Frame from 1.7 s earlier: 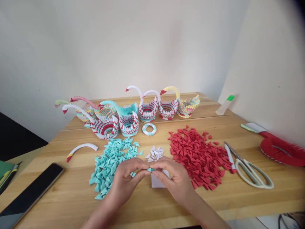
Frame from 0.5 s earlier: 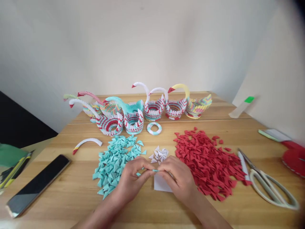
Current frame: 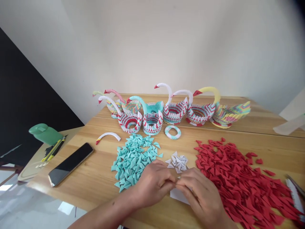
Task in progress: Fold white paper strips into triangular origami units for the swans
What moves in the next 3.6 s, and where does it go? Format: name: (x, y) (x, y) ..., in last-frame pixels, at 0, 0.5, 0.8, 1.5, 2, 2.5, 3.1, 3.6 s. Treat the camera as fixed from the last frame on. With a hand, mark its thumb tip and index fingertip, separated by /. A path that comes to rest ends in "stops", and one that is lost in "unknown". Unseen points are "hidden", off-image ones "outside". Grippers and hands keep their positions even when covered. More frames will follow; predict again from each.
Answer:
teal origami unit: hidden hidden hidden hidden hidden hidden (155, 159) (153, 166)
left hand: (176, 181)/(174, 188) (181, 186)/(177, 188) (176, 180)/(174, 187) (176, 180)/(176, 187) (133, 142)/(131, 145) (133, 143)/(134, 144) (154, 160)/(159, 161) (154, 168)/(152, 175)
right hand: (180, 183)/(178, 187) (181, 185)/(179, 188) (179, 185)/(175, 182) (181, 182)/(176, 182) (178, 169)/(172, 167) (153, 158)/(149, 154) (159, 161)/(157, 160) (154, 167)/(155, 170)

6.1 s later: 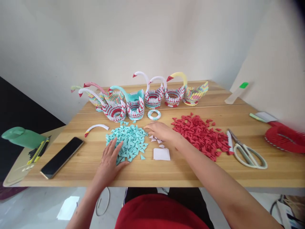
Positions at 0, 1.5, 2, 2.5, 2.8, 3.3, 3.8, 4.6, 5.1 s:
teal origami unit: hidden hidden hidden hidden (141, 145) (145, 176) hidden hidden hidden
right hand: (149, 132)/(145, 132) (167, 161)/(163, 155) (165, 202)/(151, 199) unknown

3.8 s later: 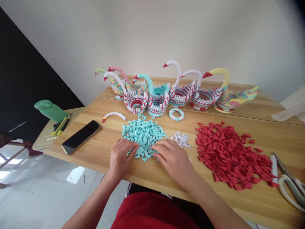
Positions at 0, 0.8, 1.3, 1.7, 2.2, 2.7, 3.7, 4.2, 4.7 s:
teal origami unit: hidden (150, 146) (151, 153) (149, 156) hidden hidden hidden hidden hidden
left hand: (137, 146)/(139, 147) (148, 150)/(148, 146) (150, 152)/(151, 154) (147, 154)/(148, 158) (140, 130)/(139, 130) (140, 128)/(141, 130) (138, 123)/(143, 121) (140, 120)/(146, 121) unknown
right hand: (155, 152)/(152, 149) (151, 145)/(149, 142) (153, 152)/(150, 151) (152, 153)/(152, 158) (149, 144)/(148, 142) (149, 144)/(150, 145) (157, 141)/(153, 142) (159, 120)/(153, 120) (158, 120)/(154, 122)

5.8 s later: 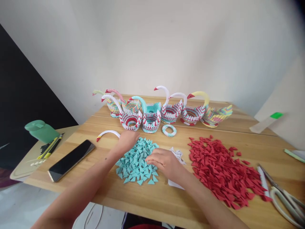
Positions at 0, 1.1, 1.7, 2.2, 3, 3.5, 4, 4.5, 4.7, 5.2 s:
teal origami unit: hidden hidden hidden (152, 143) (156, 156) (152, 158) hidden hidden hidden hidden
teal origami unit: hidden (136, 132) (136, 132) (136, 132) (136, 132) (136, 132) (136, 132) (136, 132) (139, 135) (146, 142)
left hand: (139, 135)/(137, 139) (155, 151)/(154, 157) (138, 137)/(136, 141) (150, 143)/(148, 144) (151, 157)/(152, 159) (150, 158)/(151, 163) (131, 139)/(132, 141) (134, 139)/(134, 142) (132, 136)/(134, 137) (131, 134)/(133, 134)
right hand: (148, 161)/(146, 163) (157, 153)/(157, 154) (159, 151)/(155, 152) (158, 150)/(156, 140) (155, 160)/(151, 155) (156, 159)/(151, 157) (159, 150)/(156, 148) (154, 154)/(149, 151) stops

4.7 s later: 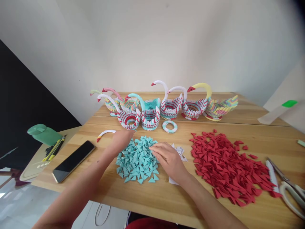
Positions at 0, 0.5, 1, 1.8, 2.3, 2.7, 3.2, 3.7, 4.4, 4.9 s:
teal origami unit: (137, 134) (144, 142) (155, 153) (152, 162) hidden hidden hidden hidden hidden hidden
teal origami unit: hidden hidden hidden hidden hidden hidden hidden (156, 156) (162, 209) hidden
left hand: (132, 135)/(134, 136) (131, 133)/(133, 133) (155, 153)/(152, 156) (148, 164)/(150, 166) (137, 153)/(139, 155) (117, 145)/(120, 140) (130, 149)/(132, 141) (154, 158)/(157, 155) (158, 208)/(160, 216) (131, 151)/(133, 151)
right hand: (154, 152)/(148, 150) (155, 152)/(148, 151) (156, 156)/(153, 151) (154, 160)/(153, 166) (161, 149)/(155, 146) (166, 146)/(158, 142) (160, 149)/(157, 152) (158, 156)/(155, 154) (166, 206)/(167, 216) (165, 192)/(157, 193)

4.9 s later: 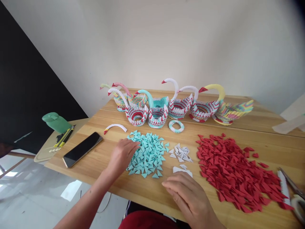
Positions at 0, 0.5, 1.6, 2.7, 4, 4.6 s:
teal origami unit: hidden hidden hidden hidden (146, 155) (161, 177)
left hand: (139, 145)/(140, 146) (141, 143)/(139, 146) (163, 179)/(166, 183) (131, 148)/(133, 150) (143, 152)/(145, 157) (160, 176)/(161, 182)
right hand: (172, 187)/(164, 187) (179, 190)/(169, 191) (168, 178)/(168, 180) (151, 156)/(148, 149) (154, 162)/(148, 154) (165, 176)/(160, 175)

